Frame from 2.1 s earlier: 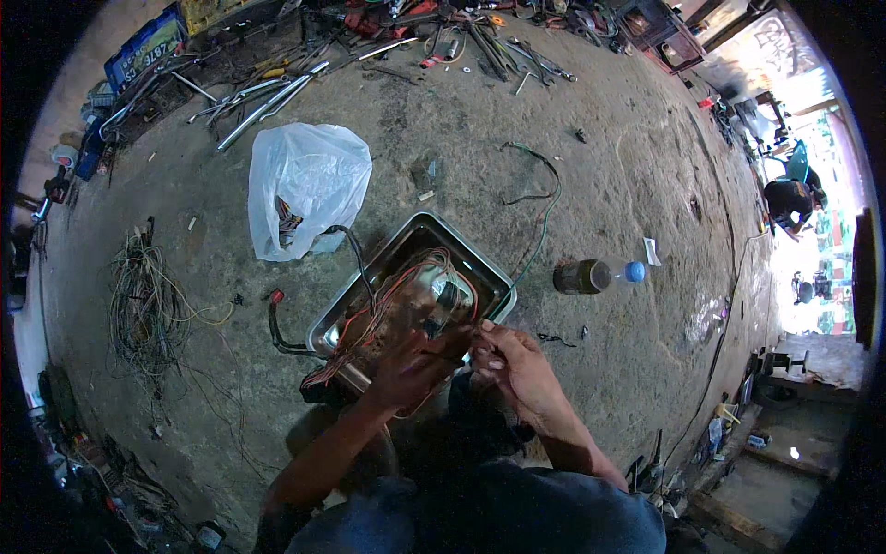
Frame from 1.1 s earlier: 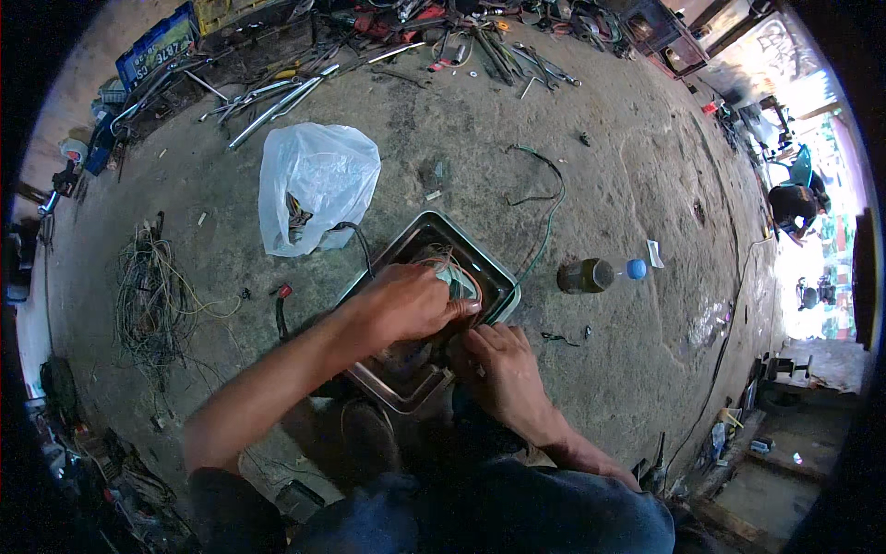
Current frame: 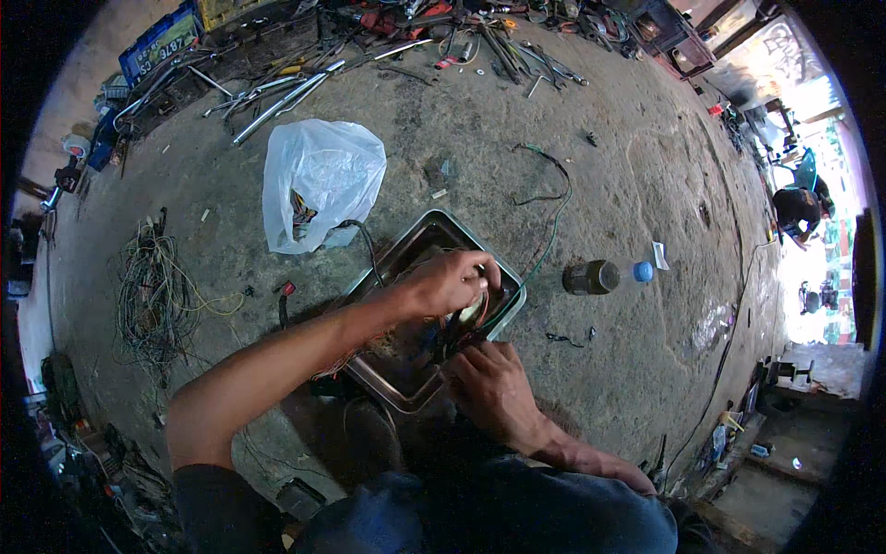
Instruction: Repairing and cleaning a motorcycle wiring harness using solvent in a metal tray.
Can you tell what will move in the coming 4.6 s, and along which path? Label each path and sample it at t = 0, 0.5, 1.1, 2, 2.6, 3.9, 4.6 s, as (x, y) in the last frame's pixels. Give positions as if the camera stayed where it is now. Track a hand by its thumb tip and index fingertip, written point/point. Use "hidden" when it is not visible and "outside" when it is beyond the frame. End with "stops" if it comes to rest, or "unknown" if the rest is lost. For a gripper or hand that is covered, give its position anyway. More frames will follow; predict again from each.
motorcycle wiring harness: (450, 316) (424, 277) (403, 288) (402, 289) (408, 294) (410, 294) (416, 284)
left hand: (483, 286)/(490, 287) (484, 286)/(504, 277) (346, 220)/(354, 220) (435, 323)/(440, 312) (361, 349)/(360, 345) (481, 356)/(497, 353) (505, 317)/(516, 297)
right hand: (454, 382)/(454, 362) (497, 336)/(509, 337) (485, 339)/(497, 343) (463, 263)/(448, 278) (498, 250)/(488, 271) (500, 247)/(469, 243) (511, 336)/(504, 320)

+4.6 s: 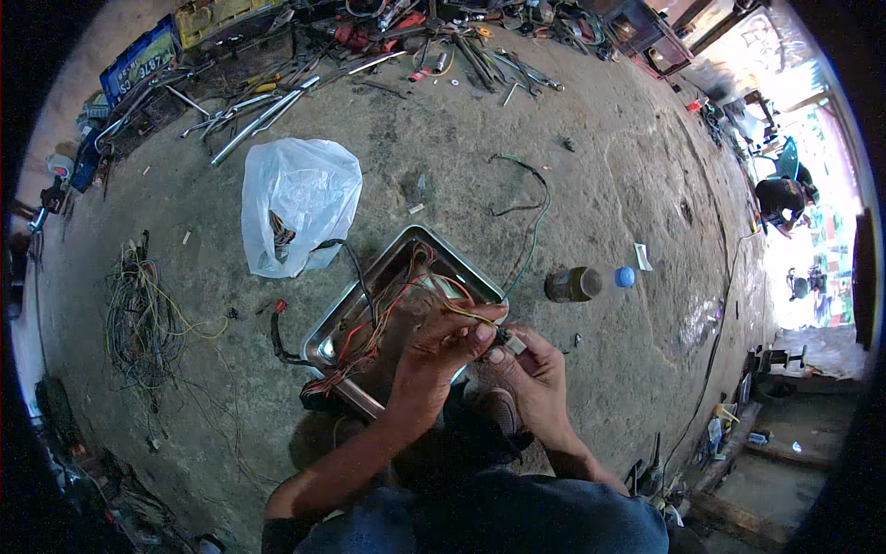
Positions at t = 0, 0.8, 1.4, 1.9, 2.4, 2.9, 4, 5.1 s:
blue-handled cleaning brush: (415, 341) (415, 341) (415, 341) (415, 341) (415, 341) (415, 341) (415, 341) (476, 311)
strip of black electrical tape: (550, 350) (550, 350) (550, 350) (550, 350) (549, 350) (548, 350) (525, 377) (525, 377)
left hand: (485, 334)/(496, 312) (459, 328)/(469, 314) (442, 326)/(449, 316) (450, 324)/(460, 322) (420, 320)/(429, 322) (417, 326)/(428, 314) (428, 337)/(420, 322) (408, 328)/(421, 325)
right hand: (493, 351)/(485, 335) (474, 382)/(469, 361) (464, 383)/(460, 373) (481, 360)/(471, 360) (533, 350)/(520, 353) (577, 370)/(577, 364) (567, 370)/(572, 350) (504, 318)/(507, 306)

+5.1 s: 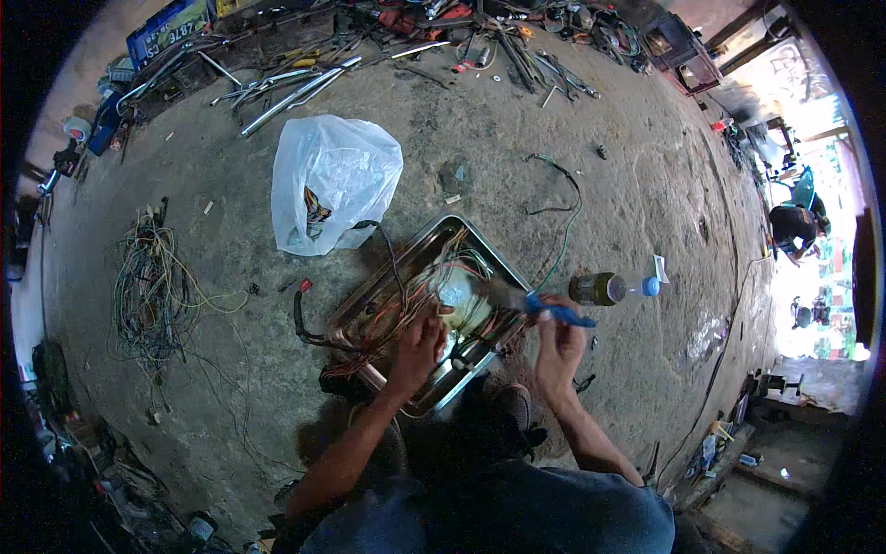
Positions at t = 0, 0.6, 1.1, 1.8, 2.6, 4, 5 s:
blue-handled cleaning brush: (537, 305) (505, 316) (457, 327) (470, 333) (473, 327) (470, 327) (467, 311)
left hand: (437, 317)/(449, 315) (452, 330)/(441, 328) (446, 328)/(430, 316) (451, 329)/(448, 297) (436, 332)/(448, 298) (443, 336)/(431, 324) (442, 338)/(422, 327)
right hand: (535, 315)/(538, 303) (491, 322)/(493, 304) (457, 324)/(447, 308) (467, 326)/(453, 311) (457, 334)/(452, 316) (452, 327)/(457, 306) (456, 316)/(461, 299)

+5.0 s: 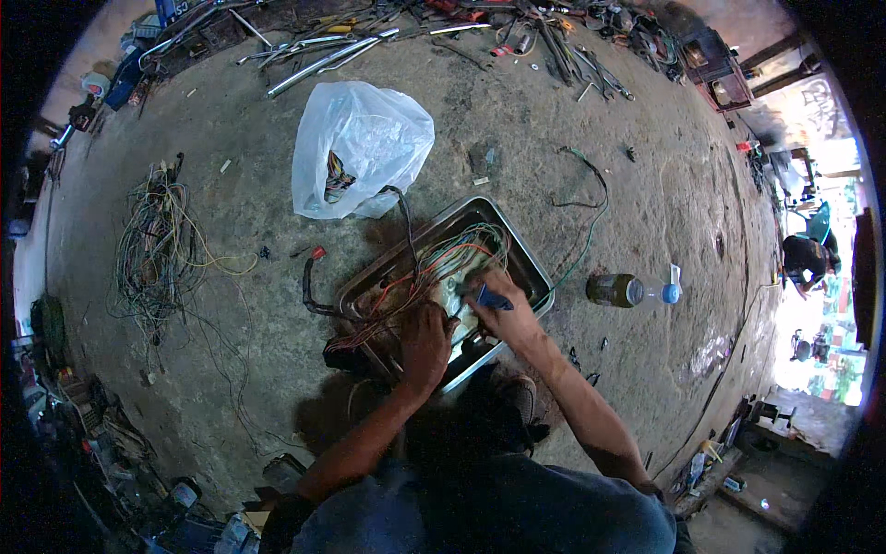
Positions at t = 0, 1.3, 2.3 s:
blue-handled cleaning brush: (485, 296) (474, 330) (485, 298)
right hand: (472, 300)/(479, 283) (469, 326)/(463, 304) (460, 310)/(468, 295)

